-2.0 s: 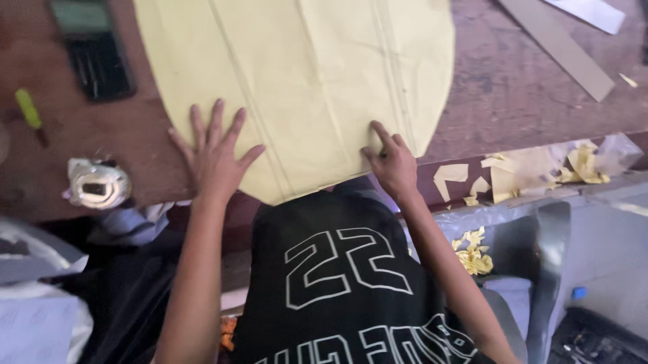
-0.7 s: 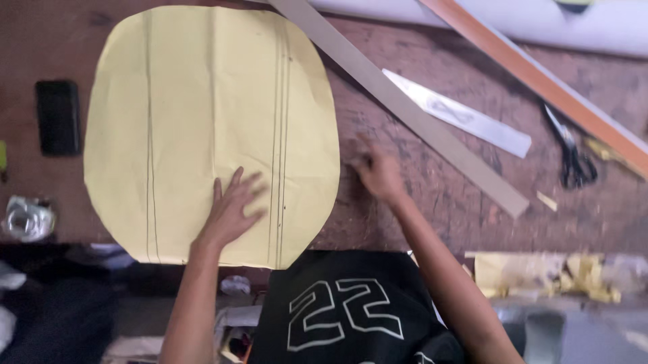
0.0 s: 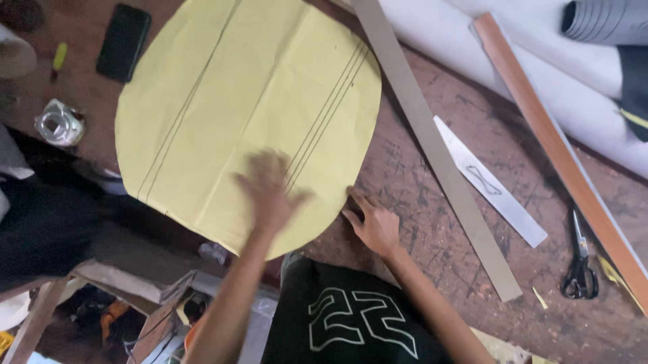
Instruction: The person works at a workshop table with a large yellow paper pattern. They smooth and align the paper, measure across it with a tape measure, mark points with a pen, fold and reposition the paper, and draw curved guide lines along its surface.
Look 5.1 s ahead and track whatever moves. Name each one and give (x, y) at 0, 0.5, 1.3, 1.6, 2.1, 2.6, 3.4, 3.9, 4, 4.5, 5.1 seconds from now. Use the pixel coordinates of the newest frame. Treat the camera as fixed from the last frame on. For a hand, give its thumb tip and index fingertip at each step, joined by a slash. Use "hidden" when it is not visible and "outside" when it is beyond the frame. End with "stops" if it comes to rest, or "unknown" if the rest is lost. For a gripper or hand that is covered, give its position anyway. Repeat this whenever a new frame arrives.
large rounded yellow paper pattern: (248, 119) (253, 131) (105, 106) (110, 126) outside (145, 139) (233, 142) (226, 147) (226, 144) (279, 149) (307, 139)
black marker pen: (356, 210) (377, 197) (380, 194) (379, 194) hidden hidden (378, 168) (376, 170) (375, 169) (377, 170) (381, 169)
left hand: (313, 196)/(284, 153) (331, 210)/(324, 193) outside outside outside outside/(13, 185) (145, 185)/(138, 176) (134, 179)/(127, 165) (139, 177)/(132, 162) (267, 183)/(260, 154) (312, 183)/(306, 151)
right hand: (347, 212)/(354, 189) (368, 198)/(375, 177) (371, 192)/(375, 177) (370, 190)/(375, 175) (280, 196)/(274, 185) (304, 177)/(300, 168) (357, 168)/(367, 162) (360, 168)/(367, 164) (361, 168)/(366, 164) (361, 169)/(367, 166) (375, 157)/(371, 166)

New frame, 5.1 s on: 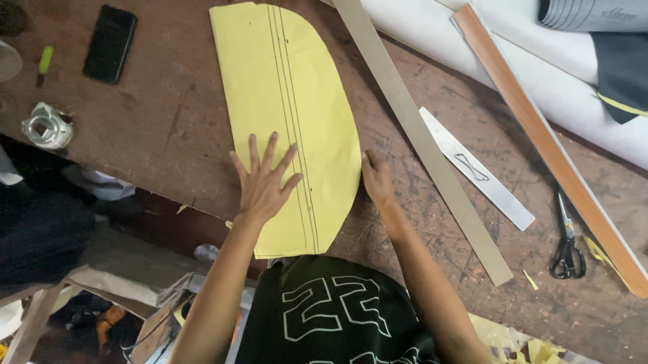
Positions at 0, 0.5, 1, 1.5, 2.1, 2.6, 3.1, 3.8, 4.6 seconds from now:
large rounded yellow paper pattern: (292, 131) (293, 136) (293, 142) (293, 144) (293, 144) (293, 144) (293, 144) (276, 119) (237, 151)
black marker pen: (367, 161) (370, 160) (360, 196) (355, 216) hidden hidden (369, 150) (371, 154) (370, 171)
left hand: (301, 177)/(294, 147) (295, 198)/(280, 163) (293, 196)/(274, 160) (308, 225)/(301, 180) (281, 234)/(274, 185) (279, 233)/(271, 184) (277, 232)/(269, 183) (266, 146)/(247, 119) (215, 155)/(225, 123)
right hand: (361, 150)/(358, 159) (355, 158)/(358, 155) (342, 196)/(367, 161) (343, 218)/(347, 191) (349, 224)/(362, 183) (349, 163)/(349, 136) (353, 153)/(356, 126) (356, 155)/(370, 123) (361, 174)/(368, 147)

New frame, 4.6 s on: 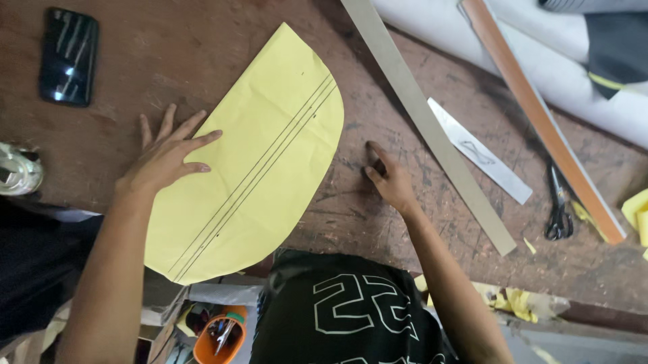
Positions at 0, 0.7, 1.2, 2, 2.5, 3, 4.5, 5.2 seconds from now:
large rounded yellow paper pattern: (248, 167) (251, 158) (252, 156) (259, 163) (259, 163) (248, 177) (248, 155) (246, 153)
black marker pen: (378, 165) (382, 171) (348, 128) (349, 146) hidden hidden hidden hidden
left hand: (214, 169)/(220, 132) (315, 107)/(307, 70) (308, 103)/(300, 67) unknown
right hand: (369, 169)/(373, 141) (374, 181)/(374, 166) (327, 138)/(338, 99) (334, 160)/(342, 117) (333, 181)/(333, 154) (289, 172)/(299, 124) (274, 106)/(274, 66) (305, 70)/(320, 46)

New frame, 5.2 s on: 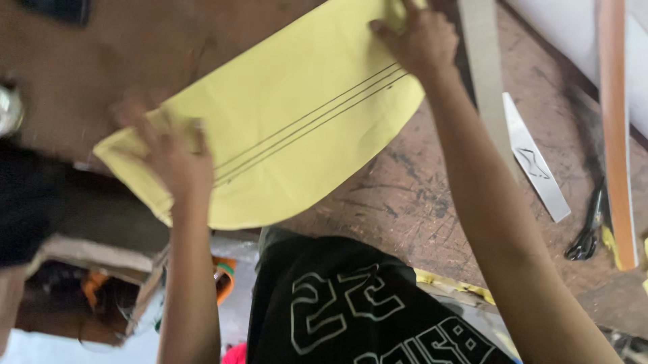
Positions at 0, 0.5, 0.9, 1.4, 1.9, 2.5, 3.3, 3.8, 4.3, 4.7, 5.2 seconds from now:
large rounded yellow paper pattern: (278, 116) (294, 122) (298, 121) (304, 104) (270, 131) stops
black marker pen: hidden hidden (432, 142) hidden hidden hidden hidden hidden hidden hidden (558, 285)
left hand: (204, 120)/(166, 99) (328, 105)/(379, 72) (323, 105)/(388, 69) (311, 100)/(371, 77) (354, 67)/(380, 48) (463, 224)/(476, 212) (510, 238)/(526, 229) (637, 234)/outside outside (628, 248)/(639, 237) (478, 311)/(481, 299)

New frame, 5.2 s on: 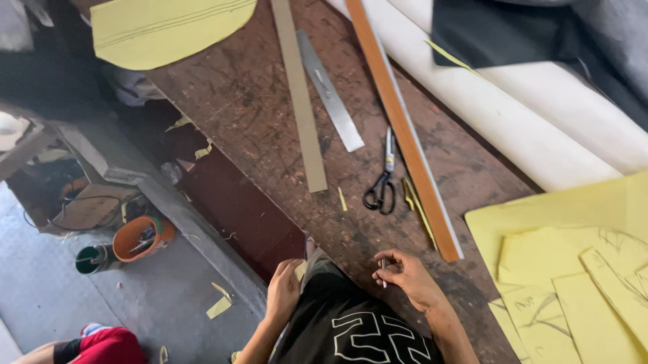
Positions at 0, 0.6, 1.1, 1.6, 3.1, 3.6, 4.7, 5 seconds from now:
large rounded yellow paper pattern: (172, 22) (172, 22) (172, 22) (181, 34) outside stops
black marker pen: (384, 271) (281, 159) (252, 62) (245, 39) (192, 45) (271, 34) (254, 37) (246, 31)
left hand: (294, 276)/(301, 262) (194, 266)/(205, 256) (153, 72)/(163, 59) (214, 37)/(234, 15) (150, 33)/(184, 10) (189, 38)/(211, 26) (198, 45)/(217, 31) (199, 45)/(216, 31)
right hand: (381, 272)/(379, 260) (281, 152)/(276, 148) (252, 48)/(249, 48) (246, 28)/(249, 33) (176, 40)/(183, 44) (262, 25)/(266, 25) (246, 39)/(254, 31) (242, 32)/(244, 22)

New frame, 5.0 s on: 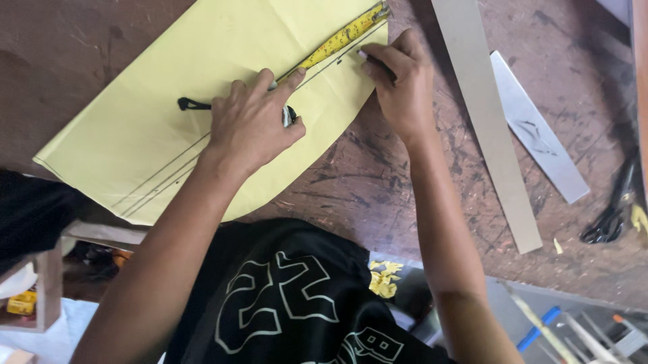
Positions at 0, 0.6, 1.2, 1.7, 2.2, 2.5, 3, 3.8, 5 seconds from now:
chrome tape measure with yellow blade: (286, 116) (286, 114) (314, 100) (475, 196) outside outside outside outside outside
black marker pen: (377, 64) (374, 59) (363, 206) (452, 243) (556, 340) (579, 311) outside hidden hidden
left hand: (298, 126)/(297, 73) (292, 130)/(289, 76) (306, 94)/(321, 47) (450, 155)/(477, 121) (568, 292)/(598, 275) (632, 271)/outside outside outside outside
right hand: (363, 65)/(365, 46) (363, 63)/(368, 46) (364, 205)/(367, 187) (445, 241)/(442, 240) (571, 338)/(568, 326) (580, 311)/(580, 301) outside outside outside

